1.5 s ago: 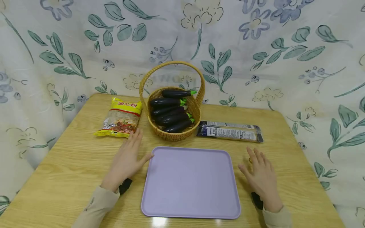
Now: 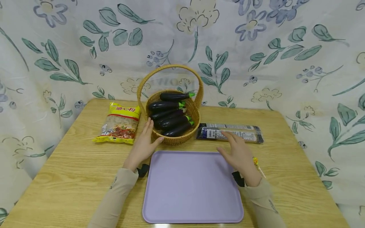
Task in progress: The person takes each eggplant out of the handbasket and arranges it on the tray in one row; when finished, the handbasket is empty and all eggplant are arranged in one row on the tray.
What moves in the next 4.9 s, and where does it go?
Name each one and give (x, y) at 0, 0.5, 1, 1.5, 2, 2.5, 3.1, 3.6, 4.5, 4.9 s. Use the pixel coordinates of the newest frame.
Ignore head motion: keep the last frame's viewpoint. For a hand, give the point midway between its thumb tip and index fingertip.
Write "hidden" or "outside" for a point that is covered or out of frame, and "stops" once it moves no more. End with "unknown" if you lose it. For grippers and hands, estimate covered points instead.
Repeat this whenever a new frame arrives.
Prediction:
right hand: (215, 139) (202, 131) (188, 125) (181, 121) (176, 117) (173, 117) unknown

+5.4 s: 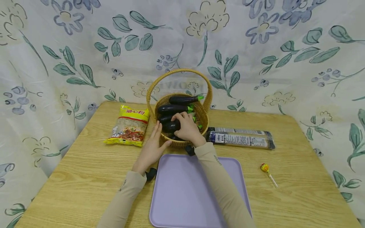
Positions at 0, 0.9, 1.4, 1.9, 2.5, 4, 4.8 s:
dark purple eggplant: (178, 124) (178, 124) (184, 128) (185, 136) (187, 139) (185, 155) (176, 168)
right hand: (170, 127) (176, 126) (178, 130) (180, 140) (180, 142) (175, 165) (169, 176)

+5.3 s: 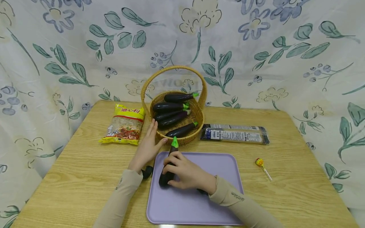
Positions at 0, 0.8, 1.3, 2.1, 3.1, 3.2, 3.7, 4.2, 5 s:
dark purple eggplant: (169, 168) (161, 183) (157, 190) stops
dark purple eggplant: (181, 130) (181, 130) (181, 130) (181, 130) (181, 130) (181, 130) (181, 130) (177, 130) (177, 124)
right hand: (162, 179) (154, 194) (152, 198) (154, 185) (176, 119) (175, 118) (174, 116) (171, 117) (170, 112)

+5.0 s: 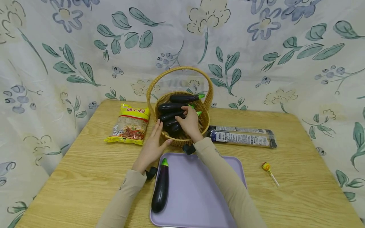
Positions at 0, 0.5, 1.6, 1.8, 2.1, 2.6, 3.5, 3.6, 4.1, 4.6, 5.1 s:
dark purple eggplant: (182, 125) (184, 123) (186, 120) (186, 118) (186, 123) (186, 136) (181, 166) (181, 167) (180, 173) (176, 181) (175, 185)
right hand: (175, 112) (179, 109) (181, 104) (183, 103) (183, 107) (184, 119) (177, 145) (177, 146) (176, 152) (172, 159) (172, 164)

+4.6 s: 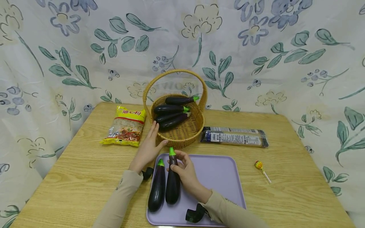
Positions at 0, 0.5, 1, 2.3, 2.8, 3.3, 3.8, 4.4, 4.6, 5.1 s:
right hand: (168, 159) (168, 164) (168, 164) (182, 134) (192, 114) (190, 110) (189, 108) (187, 105) stops

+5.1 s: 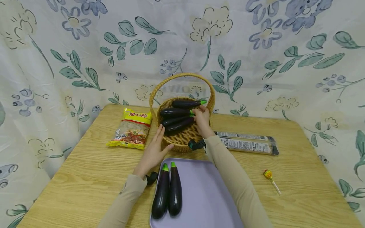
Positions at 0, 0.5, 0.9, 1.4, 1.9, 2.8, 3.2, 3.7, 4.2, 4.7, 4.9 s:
dark purple eggplant: (186, 104) (186, 104) (186, 104) (186, 103) (185, 101) (180, 101) (177, 99) (176, 99) (174, 106) (184, 113) (188, 118)
right hand: (193, 107) (191, 106) (190, 106) (191, 103) (190, 99) (181, 94) (180, 93) (180, 92) (182, 95) (190, 103) (192, 107)

